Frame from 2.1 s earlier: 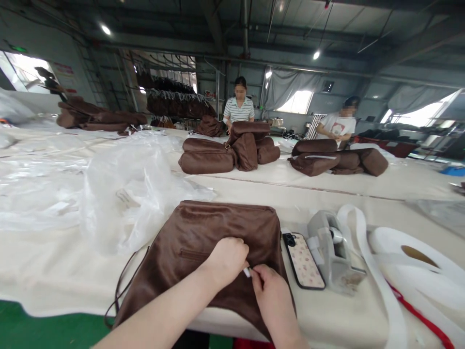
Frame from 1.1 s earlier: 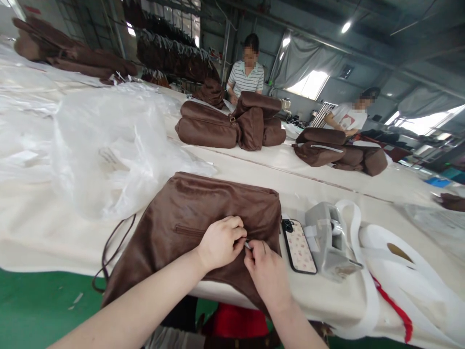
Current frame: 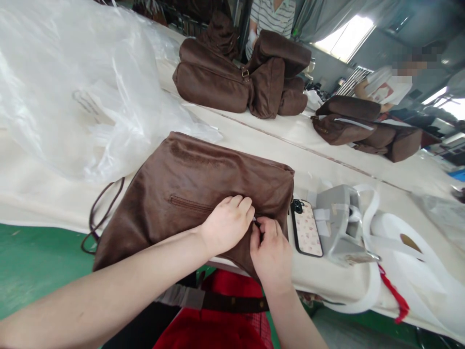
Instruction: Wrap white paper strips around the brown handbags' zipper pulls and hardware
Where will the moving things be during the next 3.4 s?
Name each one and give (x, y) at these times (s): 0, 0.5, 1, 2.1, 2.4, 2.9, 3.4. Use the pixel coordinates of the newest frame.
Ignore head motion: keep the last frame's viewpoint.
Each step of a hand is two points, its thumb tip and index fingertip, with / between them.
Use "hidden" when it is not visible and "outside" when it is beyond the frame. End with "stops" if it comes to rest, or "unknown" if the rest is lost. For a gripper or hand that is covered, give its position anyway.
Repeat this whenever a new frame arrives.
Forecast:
brown leather handbag: (203, 204) (206, 198) (211, 206) (223, 215) (223, 215) (228, 218) (207, 189)
left hand: (249, 218)/(247, 218) (248, 218)/(253, 208) (207, 224)/(204, 191) (205, 231)/(199, 192) (199, 233)/(198, 197) (73, 264)/(96, 242) unknown
right hand: (259, 228)/(257, 224) (257, 229)/(257, 225) (249, 228)/(246, 222) (256, 228)/(245, 229) (240, 247)/(243, 227) (242, 254)/(243, 232) (241, 244)/(242, 217)

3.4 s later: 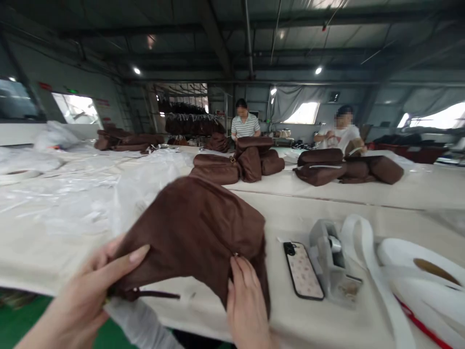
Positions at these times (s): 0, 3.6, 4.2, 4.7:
brown leather handbag: (200, 238) (213, 252) stops
right hand: (232, 283)/(229, 259) outside/(199, 323) outside outside

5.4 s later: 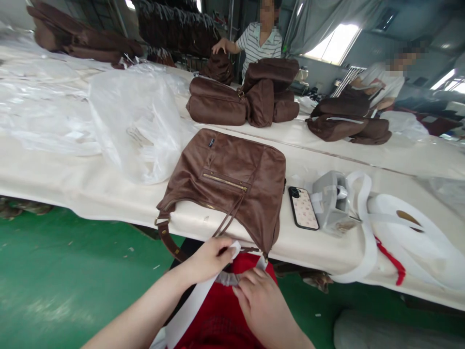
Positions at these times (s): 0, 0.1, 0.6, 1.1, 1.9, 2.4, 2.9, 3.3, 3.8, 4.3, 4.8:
white paper strip: (196, 296) (189, 305) (167, 296) (180, 287) (177, 321) (180, 308) (202, 286) (216, 278) (225, 277) (233, 270) (242, 261)
left hand: (239, 254)/(230, 266) (236, 257)/(225, 272) (200, 254)/(192, 270) (198, 278)/(190, 287) (199, 317)/(190, 322) (205, 295)/(195, 303) (217, 272)/(207, 290) (217, 271)/(213, 283) (226, 272)/(218, 283) (232, 267)/(224, 277) (250, 256)/(245, 264)
right hand: (241, 289)/(236, 294) (241, 286)/(235, 283) (233, 279)/(231, 275) (256, 258)/(255, 255) (247, 258)/(251, 257) (242, 264)/(247, 262) (246, 266)/(244, 277) (238, 275)/(246, 299) (263, 267)/(263, 265) (256, 258)/(253, 257) (261, 262)/(257, 260)

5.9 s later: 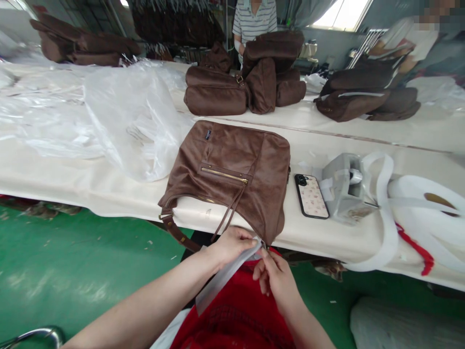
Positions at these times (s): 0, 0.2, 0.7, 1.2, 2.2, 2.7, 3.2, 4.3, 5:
white paper strip: (225, 274) (227, 272) (212, 263) (257, 249) (255, 248) (254, 248) (253, 246) (255, 252) (254, 252)
piece of clear tape: hidden hidden hidden hidden (362, 197) (360, 217) (282, 252) (256, 254) hidden
left hand: (260, 245)/(259, 251) (257, 243)/(259, 251) (253, 249)/(254, 250) (252, 260)/(258, 249) unknown
right hand: (262, 248)/(255, 265) (263, 247)/(257, 265) (257, 247)/(258, 258) (260, 247)/(262, 264) (379, 195)/(368, 200) (366, 216)/(361, 221) (291, 253)/(289, 265) (252, 255)/(252, 269) (255, 256)/(254, 265)

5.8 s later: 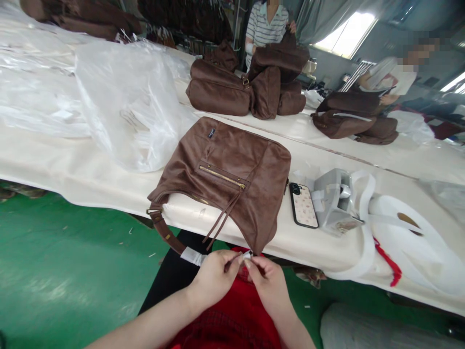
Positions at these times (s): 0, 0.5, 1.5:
left hand: (242, 259)/(244, 274) (237, 263)/(248, 263) (246, 260)/(241, 274)
right hand: (247, 262)/(245, 272) (244, 257)/(237, 249) (248, 264)/(248, 269)

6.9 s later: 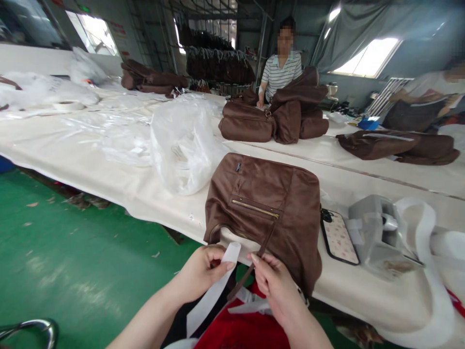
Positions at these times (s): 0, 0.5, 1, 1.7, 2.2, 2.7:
brown leather handbag: (265, 213) (263, 210) (266, 210) (270, 209) (277, 207) (281, 207)
white paper strip: (213, 291) (222, 281) (219, 295) (244, 252) (241, 275) (239, 266)
left hand: (236, 263)/(226, 277) (231, 283)/(226, 295) (248, 272)/(237, 285) (269, 233)/(257, 246) (270, 242)/(259, 254) (269, 229)/(262, 241)
right hand: (254, 255)/(248, 260) (265, 258)/(265, 255) (255, 257)/(252, 257) (298, 223)/(288, 222) (281, 231)/(275, 224) (281, 233)/(273, 224)

